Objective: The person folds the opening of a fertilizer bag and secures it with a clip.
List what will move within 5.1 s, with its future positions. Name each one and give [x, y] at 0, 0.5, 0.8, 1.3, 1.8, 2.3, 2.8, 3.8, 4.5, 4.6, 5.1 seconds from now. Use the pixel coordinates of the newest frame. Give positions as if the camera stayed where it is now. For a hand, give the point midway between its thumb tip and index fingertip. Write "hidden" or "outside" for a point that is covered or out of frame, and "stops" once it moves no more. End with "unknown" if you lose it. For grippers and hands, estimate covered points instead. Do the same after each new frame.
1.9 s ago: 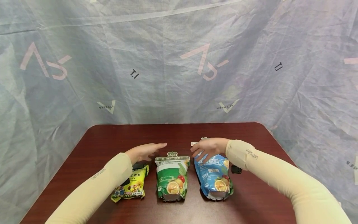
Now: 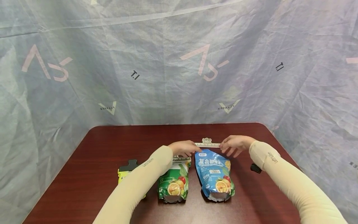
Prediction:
right hand: [221, 149] [222, 151] [222, 151] [221, 152] [218, 155] [216, 157] [216, 158] [219, 158] [219, 156] [219, 156] [221, 153]

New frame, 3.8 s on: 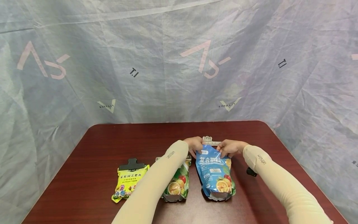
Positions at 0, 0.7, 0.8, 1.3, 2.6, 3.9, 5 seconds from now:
blue fertilizer bag: [215, 173] [215, 173] [215, 172] [216, 171] [217, 169] [217, 166] [216, 163]
left hand: [205, 147] [204, 148] [204, 148] [205, 147] [206, 144] [209, 142] [210, 142]
right hand: [219, 157] [220, 155] [220, 154] [221, 152] [223, 149] [228, 146] [231, 147]

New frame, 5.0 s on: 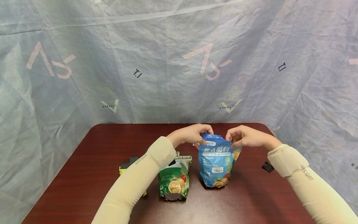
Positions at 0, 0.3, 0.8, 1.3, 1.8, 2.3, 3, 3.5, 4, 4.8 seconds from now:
left hand: [211, 142] [211, 145] [212, 150] [213, 148] [220, 158] [216, 166] [216, 163] [216, 161] [215, 161] [212, 154]
right hand: [231, 147] [232, 150] [234, 154] [234, 153] [234, 153] [233, 152] [232, 153] [231, 152] [228, 152] [227, 151]

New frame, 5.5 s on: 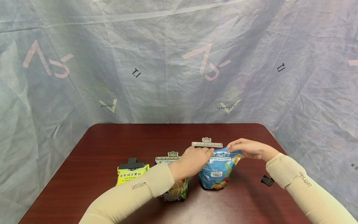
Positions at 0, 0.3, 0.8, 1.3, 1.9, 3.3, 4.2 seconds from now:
right hand: [227, 153] [227, 152] [226, 153] [226, 148] [226, 146] [227, 154] [229, 155]

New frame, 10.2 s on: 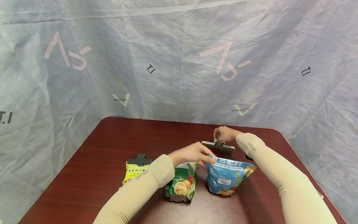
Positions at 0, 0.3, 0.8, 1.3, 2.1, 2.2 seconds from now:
wide silver metal clip: [219, 146] [222, 143] [227, 142] [229, 142] [233, 142] hidden
right hand: [217, 143] [220, 140] [225, 140] [228, 140] [231, 139] unknown

